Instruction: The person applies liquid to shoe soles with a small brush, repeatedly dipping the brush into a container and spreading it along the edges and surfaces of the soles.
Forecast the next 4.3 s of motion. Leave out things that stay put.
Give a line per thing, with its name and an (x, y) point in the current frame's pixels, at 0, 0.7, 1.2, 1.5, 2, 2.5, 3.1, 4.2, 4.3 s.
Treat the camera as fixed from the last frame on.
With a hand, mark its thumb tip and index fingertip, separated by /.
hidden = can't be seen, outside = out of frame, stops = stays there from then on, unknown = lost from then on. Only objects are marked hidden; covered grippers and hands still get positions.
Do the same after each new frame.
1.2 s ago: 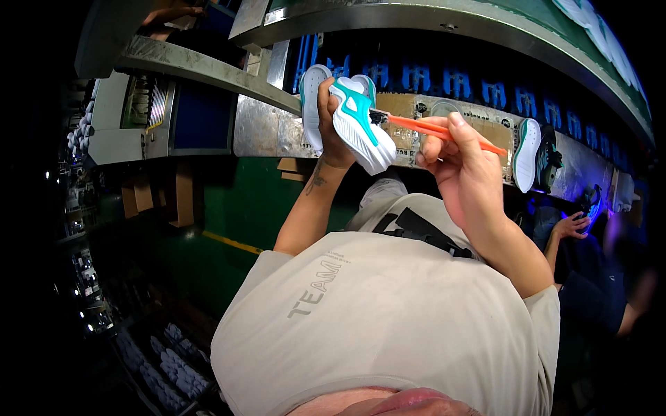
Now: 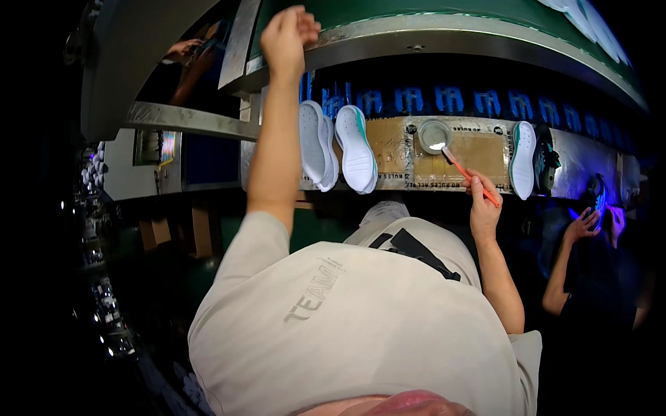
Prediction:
orange-handled brush: (467, 176) (455, 141) (467, 143) (410, 141) (407, 137) (409, 190) (391, 190) (462, 177) (462, 179)
white and teal shoe sole: (312, 140) (314, 144) (330, 168) (345, 195) (344, 190) (311, 145) (309, 149) hidden hidden
left hand: (301, 18)/(307, 15) (325, 145)/(309, 141) (312, 172)/(334, 147) (315, 179)/(365, 172) (318, 174)/(367, 174) (296, 157)/(309, 121) (363, 199)/(317, 146) outside outside
right hand: (475, 178)/(469, 172) (454, 141)/(453, 138) (464, 141)/(458, 137) (420, 141)/(410, 138) (411, 134)/(405, 133) (413, 186)/(406, 185) (395, 175)/(375, 185) (470, 179)/(461, 173) (469, 180)/(460, 173)

